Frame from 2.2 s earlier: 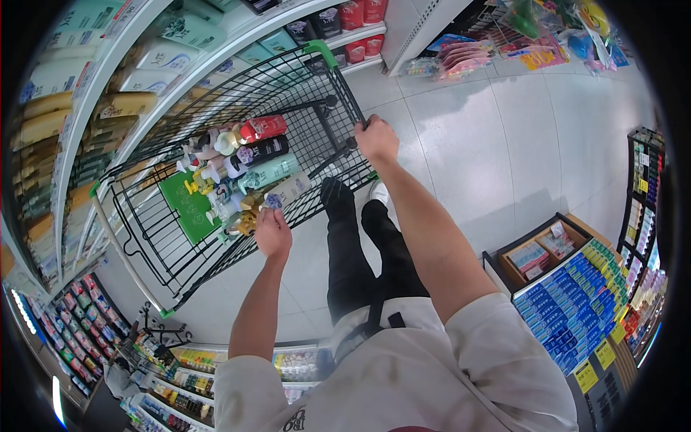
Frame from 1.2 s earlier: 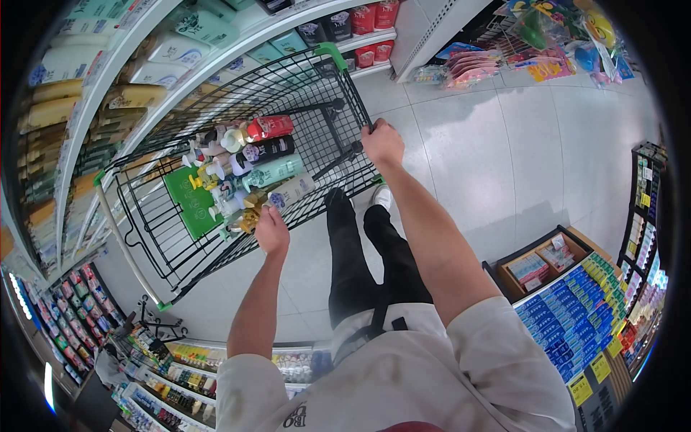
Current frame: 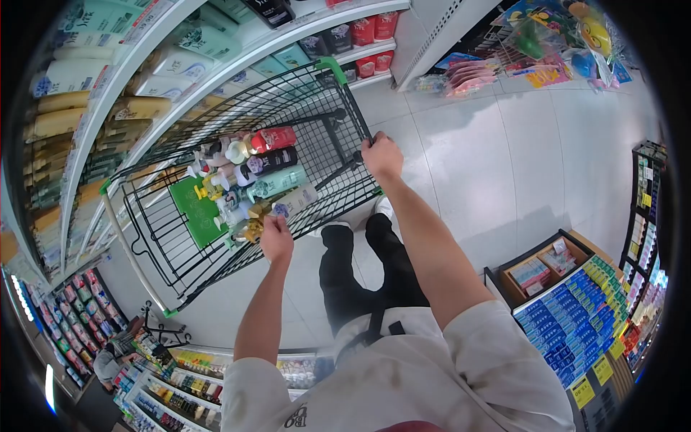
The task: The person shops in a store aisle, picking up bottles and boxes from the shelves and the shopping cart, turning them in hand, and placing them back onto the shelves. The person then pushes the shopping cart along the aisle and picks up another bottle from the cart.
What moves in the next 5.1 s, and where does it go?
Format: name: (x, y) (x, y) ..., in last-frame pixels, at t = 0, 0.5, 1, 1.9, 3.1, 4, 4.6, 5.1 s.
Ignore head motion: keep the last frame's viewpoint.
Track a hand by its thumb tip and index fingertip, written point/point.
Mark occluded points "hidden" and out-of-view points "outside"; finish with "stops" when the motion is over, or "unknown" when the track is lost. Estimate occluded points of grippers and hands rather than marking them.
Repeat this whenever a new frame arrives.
red SLEK pump bottle: (272, 139) (272, 139) (272, 139) (272, 139) (252, 154) (398, 166) (225, 247) (170, 257)
left hand: (280, 216)/(279, 224) (279, 217)/(279, 224) (278, 215)/(280, 221) (236, 162)/(237, 163) (252, 159)/(248, 143) (75, 304)/(104, 329) (150, 312)/(161, 310) (125, 297)/(129, 287)
right hand: (367, 141)/(377, 143) (368, 140)/(376, 143) (368, 139)/(378, 142) (369, 139)/(381, 145) (370, 147)/(380, 139) (408, 338)/(416, 228) (179, 413)/(163, 350) (141, 380)/(130, 328)

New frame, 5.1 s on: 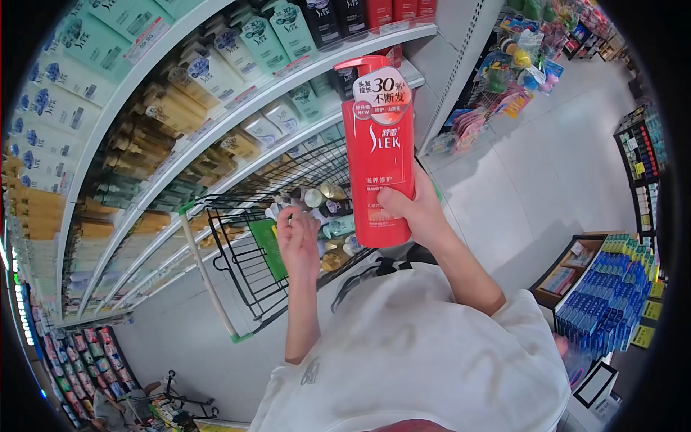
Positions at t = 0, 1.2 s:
red SLEK pump bottle: (380, 158) (412, 121)
left hand: (294, 217)/(299, 212) (439, 158)/(408, 129)
right hand: (378, 193)/(376, 163) (429, 134)/(410, 112)

